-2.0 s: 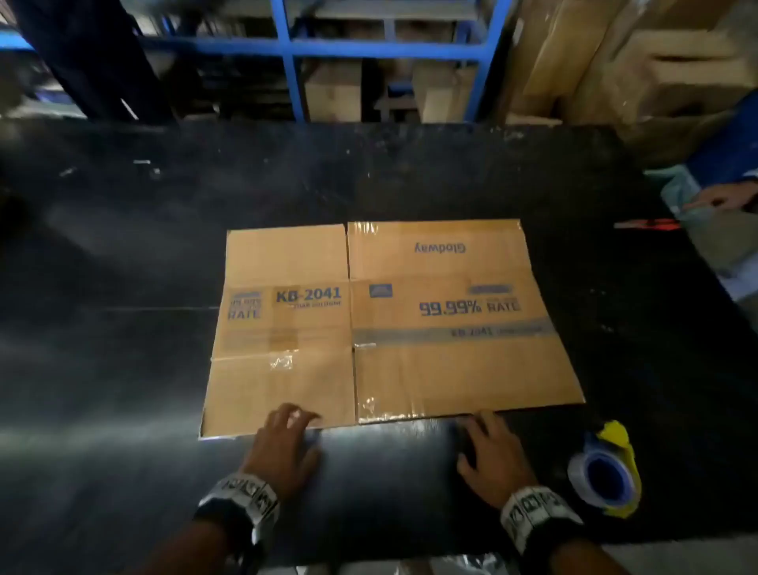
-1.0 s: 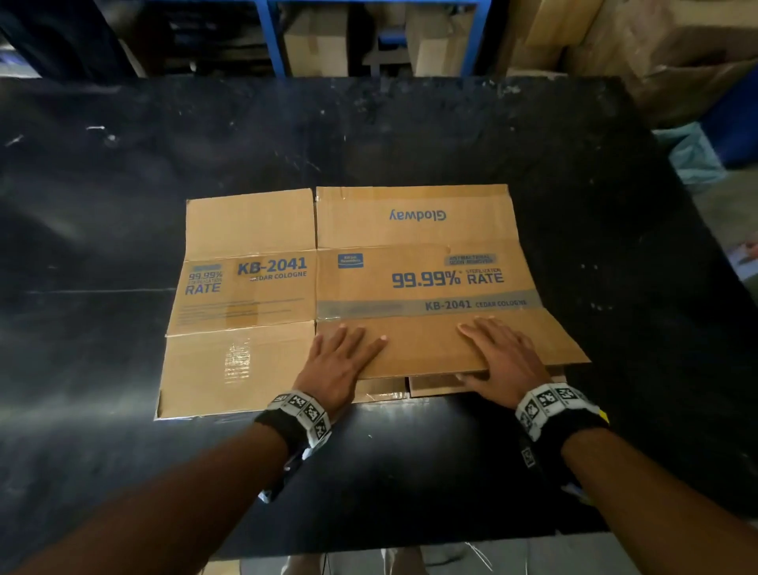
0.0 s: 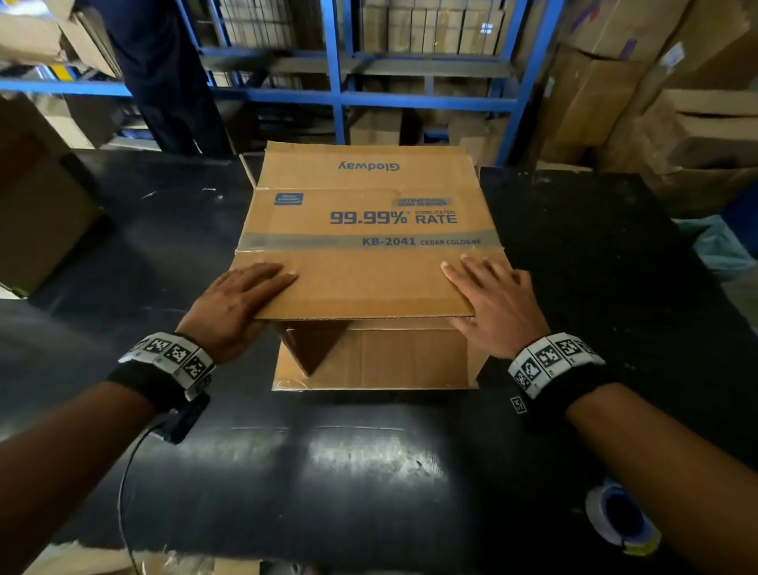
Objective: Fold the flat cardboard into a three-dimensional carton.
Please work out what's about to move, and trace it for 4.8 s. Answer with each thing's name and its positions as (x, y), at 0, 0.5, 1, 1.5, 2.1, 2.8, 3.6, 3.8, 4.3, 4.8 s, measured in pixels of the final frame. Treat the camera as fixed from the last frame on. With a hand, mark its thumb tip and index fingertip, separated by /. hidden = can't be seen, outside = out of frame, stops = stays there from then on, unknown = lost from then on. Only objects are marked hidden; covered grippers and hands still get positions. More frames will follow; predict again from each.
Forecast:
brown cardboard carton: (371, 261) (379, 261) (379, 258) (380, 257) (381, 253) (387, 255) (385, 260) (384, 279) (387, 318) (389, 329)
left hand: (275, 318)/(290, 274) (284, 343)/(305, 274) (297, 338)/(309, 272) (291, 329)/(302, 275) (287, 411)/(282, 381) (312, 372)/(293, 350) (249, 185)/(242, 212) (254, 265)/(249, 277) (273, 390)/(262, 374) (267, 385)/(259, 379)
right hand: (448, 318)/(449, 265) (500, 332)/(480, 270) (453, 325)/(453, 272) (452, 332)/(450, 271) (476, 392)/(480, 373) (462, 369)/(475, 347) (531, 193)/(544, 224) (517, 272)/(524, 281) (501, 395)/(508, 379) (513, 399)/(519, 381)

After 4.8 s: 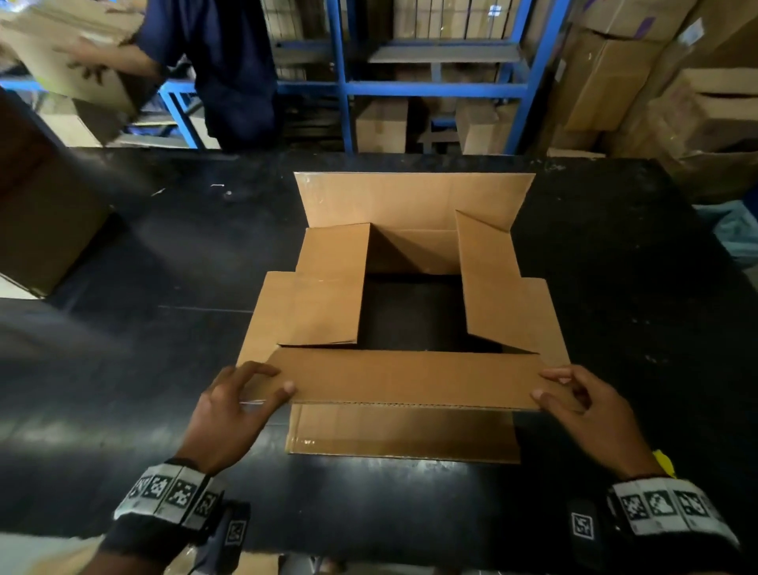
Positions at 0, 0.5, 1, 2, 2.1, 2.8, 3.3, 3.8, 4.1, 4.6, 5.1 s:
brown cardboard carton: (407, 326) (405, 318) (404, 310) (401, 332) (403, 333) (400, 331) (401, 327) (403, 330) (402, 330) (399, 331) (411, 333)
yellow and blue tape dispenser: (663, 464) (663, 464) (663, 464) (663, 464) (663, 464) (663, 464) (663, 464) (663, 464) (663, 464) (663, 464) outside
left hand: (287, 384)/(278, 377) (260, 373)/(273, 352) (306, 314)/(285, 312) (318, 341)/(275, 309) (320, 341)/(278, 310) (409, 352)/(400, 315) (405, 354)/(397, 318) (412, 348)/(402, 321) (444, 331)/(435, 299) stops
right hand: (536, 395)/(541, 377) (587, 312)/(527, 325) (521, 304)/(520, 302) (484, 340)/(532, 311) (485, 344)/(534, 314) (482, 345)/(531, 315) (456, 262)/(475, 207) (442, 325)/(453, 290) (452, 325)/(452, 292) (611, 445)/(643, 422) (618, 499)/(642, 505)

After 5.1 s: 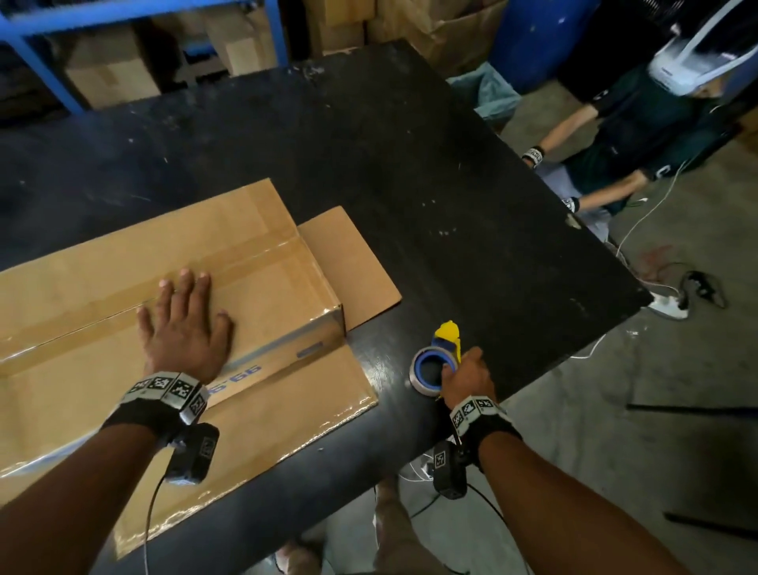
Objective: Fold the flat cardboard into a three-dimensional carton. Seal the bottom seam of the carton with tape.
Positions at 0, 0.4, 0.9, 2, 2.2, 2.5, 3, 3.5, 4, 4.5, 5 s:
brown cardboard carton: (172, 332) (176, 351) (184, 347) (211, 362) (205, 359) (204, 346) stops
yellow and blue tape dispenser: (436, 359) hidden (140, 245) outside outside outside outside outside outside outside outside
left hand: (222, 309)/(204, 276) (231, 333)/(215, 296) (234, 336)/(216, 298) (127, 385)/(84, 351) (109, 385)/(62, 357) outside (13, 356)/(7, 335) (21, 347)/(16, 327) (2, 352)/(21, 328) outside outside
right hand: (447, 367)/(464, 362) (417, 290)/(434, 272) (223, 262)/(218, 219) (77, 345)/(30, 307) (94, 347)/(43, 313) (107, 344)/(51, 306) (118, 343)/(61, 305) (117, 344)/(61, 304) (120, 344)/(62, 304) (85, 341)/(38, 312) (101, 342)/(52, 322)

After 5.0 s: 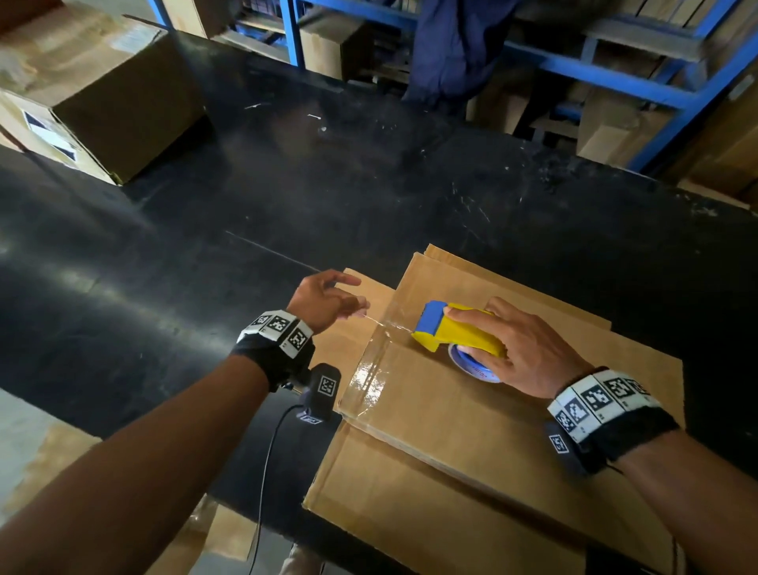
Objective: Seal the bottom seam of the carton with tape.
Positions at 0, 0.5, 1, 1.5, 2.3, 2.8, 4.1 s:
brown cardboard carton: (503, 401) (503, 401) (503, 401) (515, 406) (515, 417) (513, 417) (497, 407)
yellow and blue tape dispenser: (457, 338) (455, 338) (454, 339) (557, 374) (647, 420) outside outside
left hand: (364, 299)/(358, 284) (373, 319)/(371, 306) (395, 331)/(406, 288) (412, 372)/(426, 299) (545, 438)/(557, 352) (552, 444)/(563, 354) (750, 503)/(747, 482)
right hand: (466, 346)/(450, 304) (465, 350)/(448, 307) (464, 351)/(449, 310) (567, 388)/(545, 346) (659, 444)/(634, 391) outside outside

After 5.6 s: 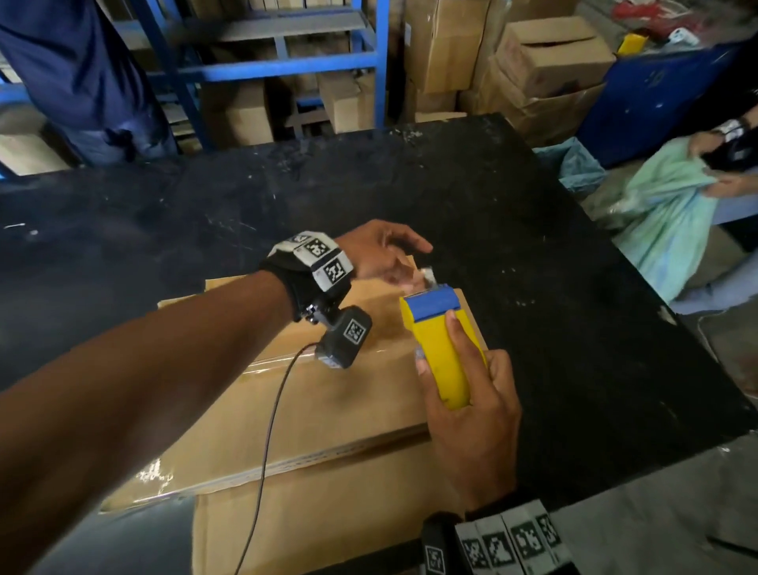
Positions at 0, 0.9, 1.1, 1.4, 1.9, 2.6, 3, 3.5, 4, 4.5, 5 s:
yellow and blue tape dispenser: (441, 341) (443, 330) (442, 334) (444, 341) (441, 343) (502, 507) (481, 489) (472, 508) (479, 484) (312, 428) (203, 475)
left hand: (415, 277)/(426, 252) (393, 247)/(401, 233) (394, 258)/(400, 246) (395, 250)/(405, 250) (408, 400)/(402, 327) (395, 446)/(399, 342) (402, 448)/(400, 341) (458, 432)/(454, 364) (406, 428)/(399, 373) (171, 477)/(157, 425) (149, 459)/(158, 421)
right hand: (421, 366)/(458, 318) (420, 343)/(451, 310) (423, 347)/(451, 314) (425, 353)/(454, 319) (423, 359)/(453, 321) (482, 520)/(499, 476) (463, 506)/(488, 461) (466, 497)/(473, 484) (480, 492)/(480, 469) (308, 441)/(324, 390) (200, 497)/(219, 434)

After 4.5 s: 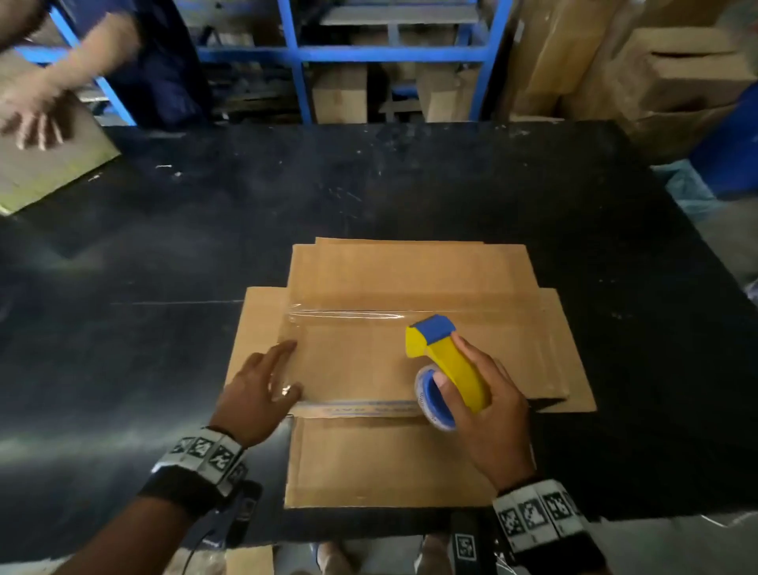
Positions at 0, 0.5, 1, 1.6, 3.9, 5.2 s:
brown cardboard carton: (415, 350) (427, 348) (427, 348) (427, 348) (437, 347) (404, 329)
yellow and blue tape dispenser: (444, 368) (359, 381) (328, 386) (314, 358) (348, 531) (412, 478)
left hand: (303, 387)/(292, 343) (300, 364)/(308, 336) (312, 339)/(323, 319) (320, 316)/(327, 290) (322, 268)/(337, 265) (314, 410)/(341, 362)
right hand: (440, 377)/(458, 337) (354, 397)/(376, 351) (318, 412)/(346, 362) (296, 382)/(334, 333) (325, 565)/(352, 504) (399, 484)/(424, 447)

